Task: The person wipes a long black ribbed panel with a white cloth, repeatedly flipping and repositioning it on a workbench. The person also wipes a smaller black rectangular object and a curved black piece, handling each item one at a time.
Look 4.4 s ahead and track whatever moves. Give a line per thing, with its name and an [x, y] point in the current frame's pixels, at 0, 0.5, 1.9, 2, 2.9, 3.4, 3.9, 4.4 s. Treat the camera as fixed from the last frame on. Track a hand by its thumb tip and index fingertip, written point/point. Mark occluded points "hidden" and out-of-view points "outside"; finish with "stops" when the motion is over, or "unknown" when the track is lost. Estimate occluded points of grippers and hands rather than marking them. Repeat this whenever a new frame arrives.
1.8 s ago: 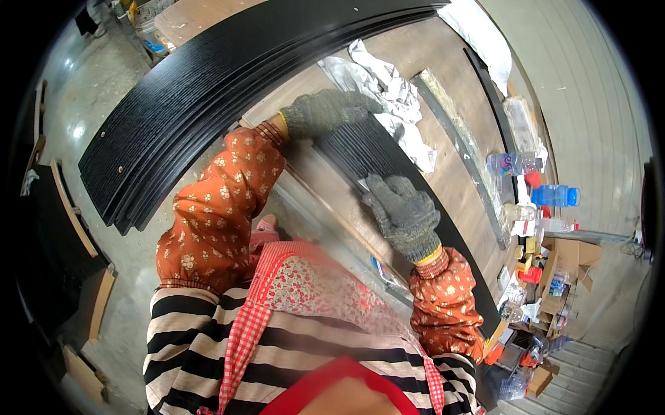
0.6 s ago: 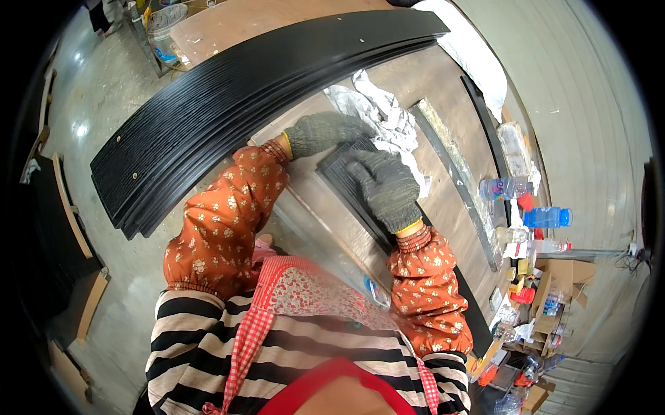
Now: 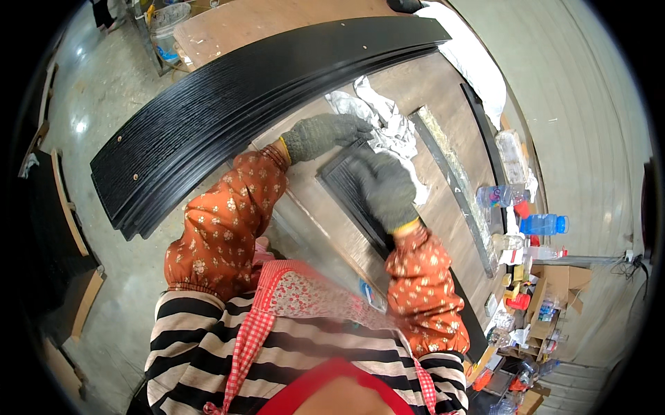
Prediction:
white cloth: [382, 119] [382, 119] [400, 122] [436, 150] [467, 247] [427, 210] [341, 211] [349, 230]
thin metal scraper blade: [350, 152] [349, 153] [459, 269] [469, 278] hidden hidden hidden hidden
left hand: [357, 136]/[372, 133] [340, 131]/[357, 121] [381, 104]/[384, 92] [411, 132]/[415, 116] [423, 234]/[432, 213] [390, 201]/[383, 178] [301, 212]/[289, 204] [360, 246]/[380, 208]
right hand: [357, 165]/[361, 155] [353, 167]/[355, 148] [451, 272]/[461, 271] [461, 282]/[470, 279] [496, 286]/[504, 281] [449, 262]/[450, 250] [481, 187]/[487, 178] [486, 187]/[493, 192]

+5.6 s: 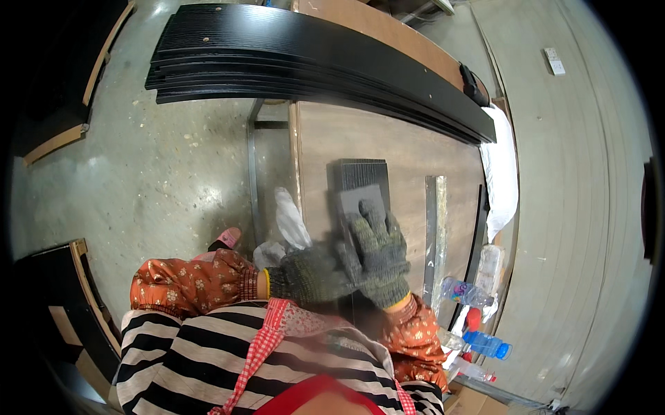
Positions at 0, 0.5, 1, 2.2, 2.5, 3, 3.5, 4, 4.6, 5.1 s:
white cloth: [286, 230] [284, 231] [281, 230] [360, 161] [377, 250] [385, 207] [373, 214] [223, 177] [283, 228] [300, 262]
dark gray sanding sponge: [361, 201] [361, 157] [396, 149] hidden hidden [405, 289] stops
small clear bottle with white cap: [450, 340] [450, 340] [450, 340] [450, 340] [450, 340] [450, 340] [444, 333] [440, 330] [442, 320] [350, 317]
left hand: [341, 278]/[365, 271] [331, 281]/[359, 278] [330, 281]/[354, 270] [358, 173]/[359, 139] [360, 260]/[383, 241] [370, 221]/[385, 188] [361, 223]/[369, 193] [217, 188]/[234, 166] [290, 237]/[283, 202] [295, 287]/[304, 238]
right hand: [344, 241]/[354, 213] [350, 189]/[356, 157] [382, 172]/[392, 151] [391, 291]/[410, 283] [387, 287]/[404, 279] [427, 303]/[440, 302] [450, 336]/[448, 359] [446, 328]/[452, 336] [435, 324]/[457, 309] [334, 320]/[344, 270]

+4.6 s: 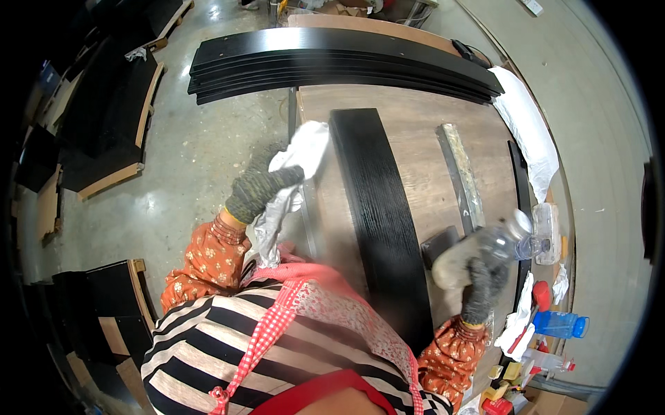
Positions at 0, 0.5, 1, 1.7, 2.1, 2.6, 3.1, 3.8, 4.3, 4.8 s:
white cloth: [295, 171] [308, 193] [295, 170] [340, 117] [354, 147] [340, 111] [341, 117] [351, 147] [308, 88] [365, 102]
small clear bottle with white cap: [478, 252] [351, 230] [332, 194] [455, 241] [454, 241] [455, 240] stops
left hand: [298, 172]/[294, 154] [296, 202]/[311, 173] [284, 169]/[286, 156] [324, 147]/[338, 116] [330, 184]/[350, 148] [318, 155]/[335, 117] [317, 161]/[332, 123] [318, 189]/[336, 157] [318, 92]/[328, 64] [360, 107]/[366, 94]
right hand: [473, 263]/[498, 244] [341, 245]/[350, 198] [322, 206]/[338, 187] [443, 237]/[480, 240] [442, 234]/[480, 239] [437, 234]/[477, 238] [438, 235]/[478, 239] [436, 237]/[477, 237] [430, 229]/[475, 229] [429, 228]/[476, 226]

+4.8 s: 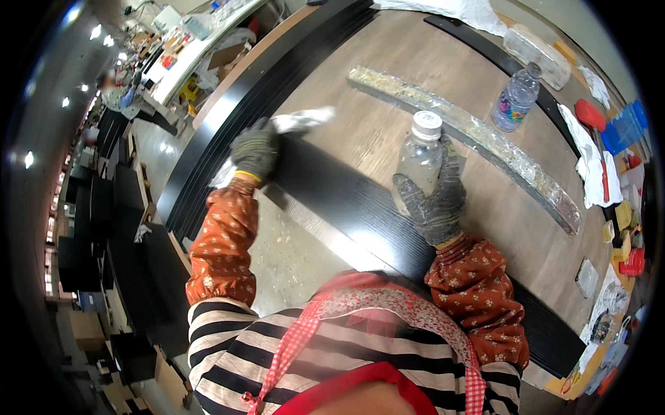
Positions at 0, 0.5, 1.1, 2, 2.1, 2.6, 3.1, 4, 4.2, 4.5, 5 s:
white cloth: [288, 124] [264, 180] [307, 222] [394, 100] [389, 94] stops
whitish sanding block: [587, 278] [587, 278] [587, 278] [587, 278] [587, 278] [588, 267] [482, 222] [290, 143] [260, 163] [276, 143] [267, 163]
small clear bottle with white cap: [419, 163] [422, 164] [422, 158] [569, 145] stops
left hand: [274, 141]/[271, 126] [264, 223]/[270, 198] [283, 230]/[294, 208] [398, 159]/[430, 113] [411, 186]/[446, 144] [423, 240]/[453, 205] [448, 263]/[455, 186] [392, 213]/[389, 179] [402, 210]/[400, 183] [404, 211]/[404, 193] [406, 210]/[407, 185]
right hand: [393, 180]/[436, 132] [409, 176]/[452, 138] [406, 177]/[450, 133] [556, 161]/[579, 150] [566, 202]/[581, 177] [578, 274]/[591, 246] [461, 263]/[486, 176] [305, 150]/[299, 117] [275, 169]/[265, 143] [291, 152]/[281, 132] [285, 165]/[271, 142]

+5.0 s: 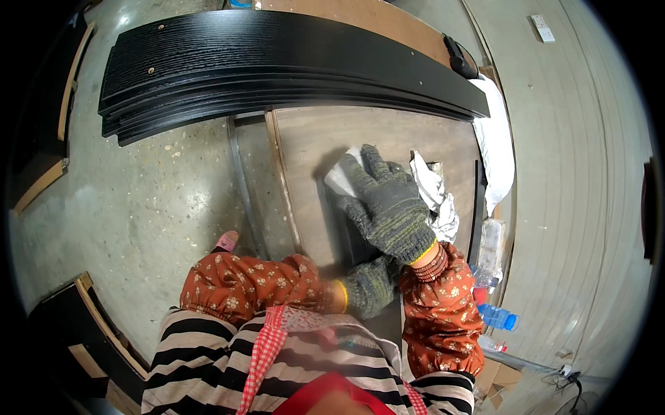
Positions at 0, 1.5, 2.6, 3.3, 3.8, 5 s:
whitish sanding block: [345, 174] [395, 230] [395, 236] [403, 344] [397, 408] [371, 409]
left hand: [389, 301]/[396, 282] [317, 323]/[345, 321] [312, 301]/[330, 296] [358, 349]/[400, 343] [348, 343]/[396, 334] [346, 339]/[393, 339]
right hand: [355, 196]/[362, 153] [380, 238]/[400, 211] [370, 248]/[392, 225] [385, 351]/[400, 341] [392, 407]/[396, 408] [356, 406]/[375, 409]

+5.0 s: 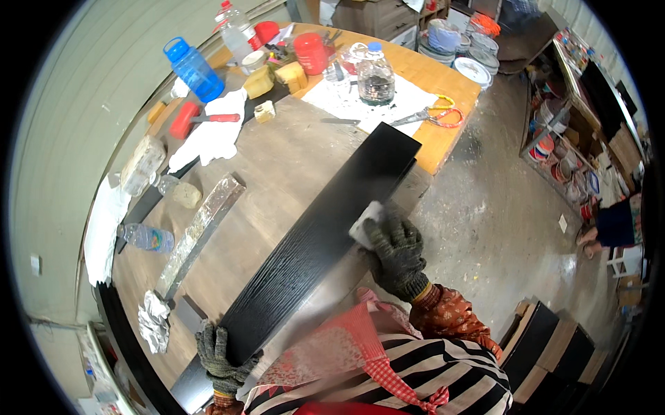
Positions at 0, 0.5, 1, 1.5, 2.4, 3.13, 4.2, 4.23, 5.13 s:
whitish sanding block: [369, 225] [398, 188] [348, 243] [307, 302] [207, 405] [338, 270] [320, 257] [334, 240] hidden
left hand: [258, 357]/[222, 328] [254, 357]/[222, 330] [256, 357]/[220, 329] [202, 373]/[189, 358] [184, 389]/[182, 386] [184, 387]/[173, 379] [219, 344]/[205, 336] [220, 345]/[206, 336] [330, 314]/[305, 305]
right hand: [377, 243]/[368, 212] [398, 208]/[397, 181] [353, 263]/[342, 246] [308, 317]/[297, 303] [218, 410]/[205, 403] [346, 291]/[327, 267] [345, 274]/[317, 252] [359, 258]/[331, 235] [345, 132]/[330, 112]

